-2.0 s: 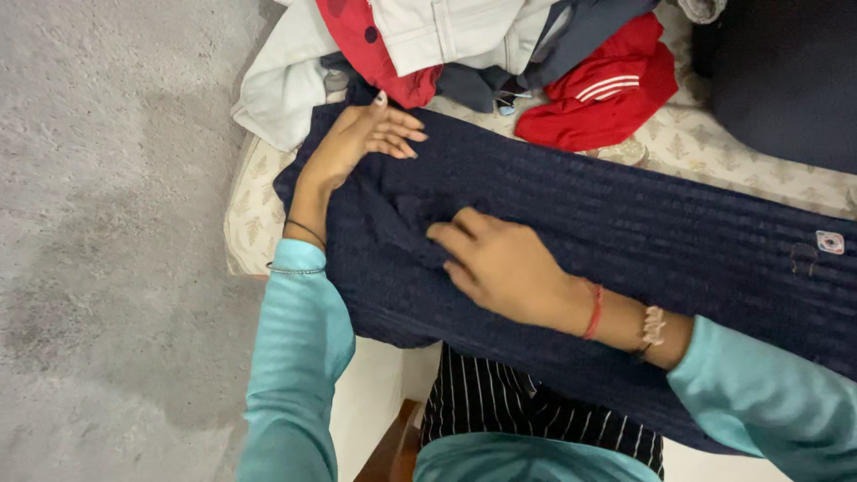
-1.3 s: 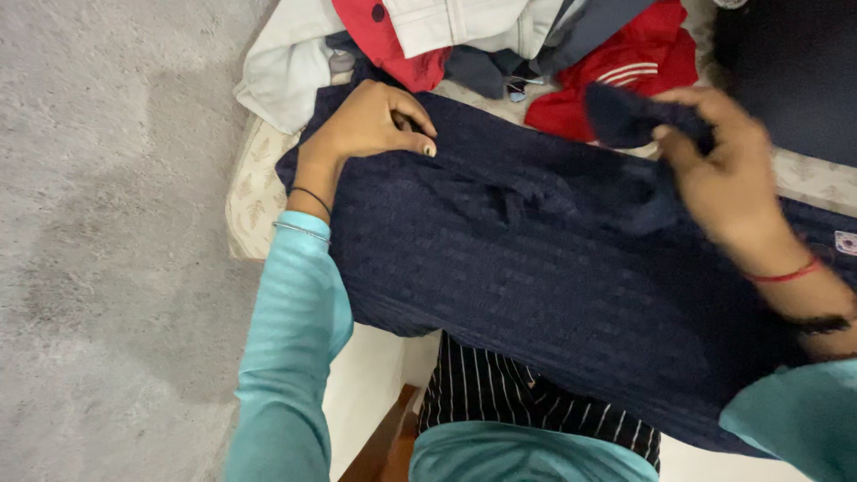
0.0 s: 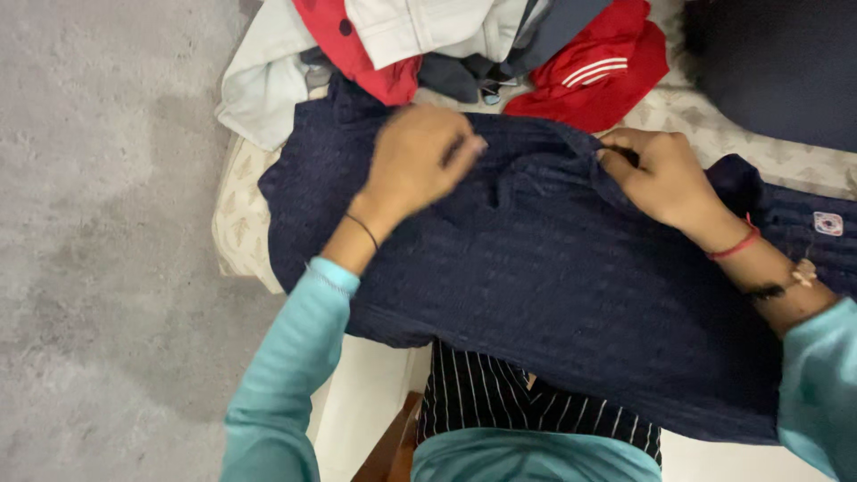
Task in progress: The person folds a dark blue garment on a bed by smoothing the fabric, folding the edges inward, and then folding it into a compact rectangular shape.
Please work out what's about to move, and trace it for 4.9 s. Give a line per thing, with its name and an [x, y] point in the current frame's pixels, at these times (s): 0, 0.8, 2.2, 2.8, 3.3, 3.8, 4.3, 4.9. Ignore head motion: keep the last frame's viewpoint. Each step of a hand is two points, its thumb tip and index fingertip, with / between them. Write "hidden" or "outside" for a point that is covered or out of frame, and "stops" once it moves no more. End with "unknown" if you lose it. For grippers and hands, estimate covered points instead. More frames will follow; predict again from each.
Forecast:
dark blue ribbed garment: [549, 268] [559, 264] [575, 262] [578, 254] [593, 255] [569, 259] [583, 259] [579, 260]
left hand: [482, 146]/[464, 137] [514, 170]/[514, 168] [571, 209]/[579, 157] [586, 234]/[604, 206] [588, 238]/[594, 212] [596, 231]/[594, 218] [573, 233]/[594, 170] [576, 235]/[594, 172]
right hand: [605, 156]/[599, 151] [825, 171]/[807, 147] outside/[852, 210] outside outside outside outside outside

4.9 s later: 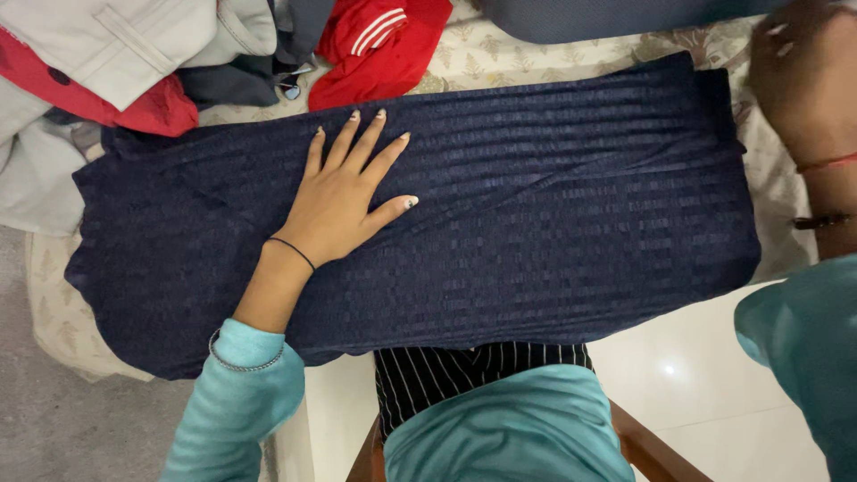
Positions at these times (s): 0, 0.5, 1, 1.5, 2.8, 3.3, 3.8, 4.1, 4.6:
dark blue ribbed garment: [428, 225] [428, 225] [428, 225] [430, 222] [387, 227] [377, 229] [348, 225] [348, 225] [375, 215]
left hand: [413, 205]/[404, 138] [491, 206]/[497, 139] [507, 225]/[515, 148] [397, 245]/[423, 205] [196, 152]/[159, 155] [173, 134]/[140, 144] [185, 172]/[174, 165] [218, 203]/[188, 201] [220, 206]/[191, 203]
right hand: [785, 48]/[775, 46] [702, 77]/[723, 31] [646, 124]/[672, 58] [582, 194]/[574, 164] [295, 249]/[250, 212] [301, 257]/[261, 233] [319, 321]/[271, 295] [345, 349]/[278, 333] [353, 353]/[300, 345]

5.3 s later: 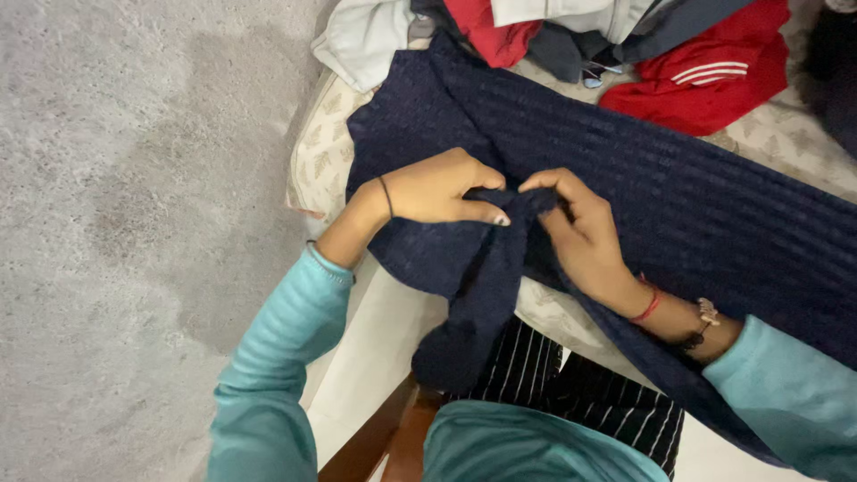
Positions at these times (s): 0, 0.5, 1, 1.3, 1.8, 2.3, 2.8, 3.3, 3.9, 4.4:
dark blue ribbed garment: [623, 221] [625, 228] [625, 228] [630, 220] [639, 232] [630, 220] [630, 213] [645, 222] [671, 228] [681, 238]
left hand: [497, 228]/[492, 203] [494, 204]/[499, 199] [496, 167]/[493, 164] [494, 165]/[487, 168] [476, 130]/[486, 138] [440, 165]/[449, 115] [377, 123]/[367, 130] [398, 136]/[406, 107] [509, 130]/[523, 122] [589, 230]/[594, 207]
right hand: [538, 210]/[520, 186] [508, 247]/[481, 231] [542, 192]/[553, 176] [504, 266]/[528, 256] [605, 36]/[592, 21] [521, 94]/[532, 53] [519, 59]/[556, 51] [578, 217]/[581, 149] [650, 348]/[660, 295] [680, 332]/[677, 308]

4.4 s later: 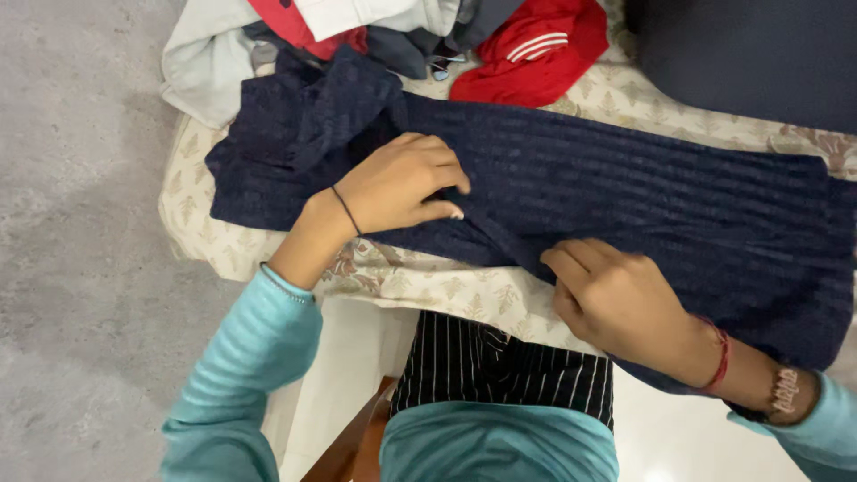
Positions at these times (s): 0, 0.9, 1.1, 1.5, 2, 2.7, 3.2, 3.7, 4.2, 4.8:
dark blue ribbed garment: [542, 198] [519, 195] [519, 195] [521, 197] [538, 196] [538, 196] [538, 196] [516, 197] [516, 192] [520, 188]
left hand: [460, 210]/[460, 186] [480, 151]/[473, 150] [477, 145]/[468, 145] [485, 175]/[467, 154] [589, 230]/[594, 188] [592, 259]/[603, 190] [443, 208]/[412, 164] [336, 176]/[310, 150] [426, 209]/[446, 204] [307, 149]/[268, 113]
right hand: [561, 285]/[553, 263] [761, 284]/[739, 246] [834, 237]/[819, 210] [836, 227]/[835, 214] [667, 277]/[679, 206] [638, 286]/[629, 202] [514, 266]/[470, 204] [500, 212]/[480, 158] [462, 207]/[451, 180] [643, 232]/[631, 195]

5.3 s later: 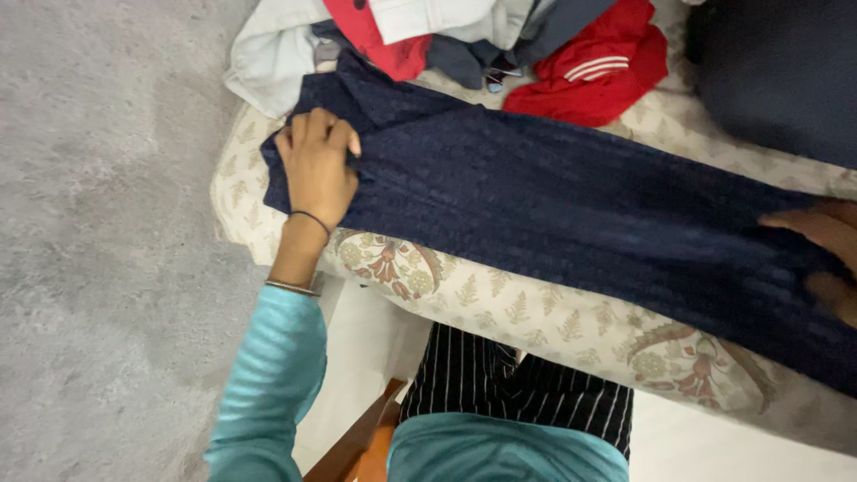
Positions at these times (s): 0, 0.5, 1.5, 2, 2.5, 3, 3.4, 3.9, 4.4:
dark blue ribbed garment: [562, 208] [551, 206] [547, 204] [547, 204] [547, 204] [547, 204] [512, 204] [509, 190] [522, 190]
left hand: [341, 164]/[350, 145] [408, 187]/[419, 178] [520, 176]/[529, 141] [498, 164]/[504, 116] [416, 140]/[401, 99] [304, 152]/[269, 138] [288, 147]/[256, 142] [271, 146]/[247, 125] [270, 150]/[260, 128]
right hand: [794, 267]/[774, 220] [797, 256]/[803, 219] [718, 310]/[726, 247] [811, 288]/outside [510, 269]/[478, 208] [427, 181]/[408, 140] [342, 126]/[340, 91] [344, 136]/[342, 82] [349, 193]/[339, 144]

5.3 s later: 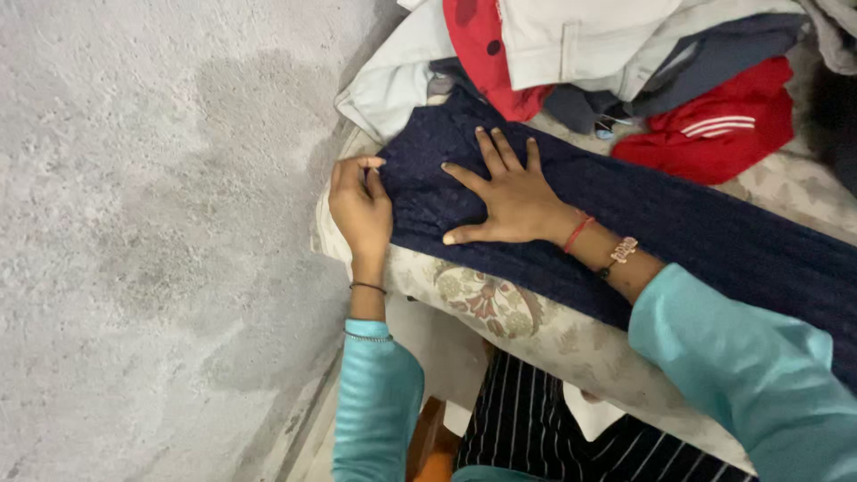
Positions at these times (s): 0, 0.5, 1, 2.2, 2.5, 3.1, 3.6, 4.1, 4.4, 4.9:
dark blue ribbed garment: [609, 241] [601, 237] [601, 247] [601, 247] [601, 247] [601, 247] [601, 247] [657, 267] [700, 279] [698, 273]
left hand: [371, 176]/[375, 162] [385, 155]/[372, 144] [399, 155]/[385, 140] [761, 322]/[768, 254] outside outside outside outside outside outside
right hand: [453, 243]/[449, 168] [423, 215]/[439, 144] [468, 234]/[471, 163] outside outside outside outside outside outside outside

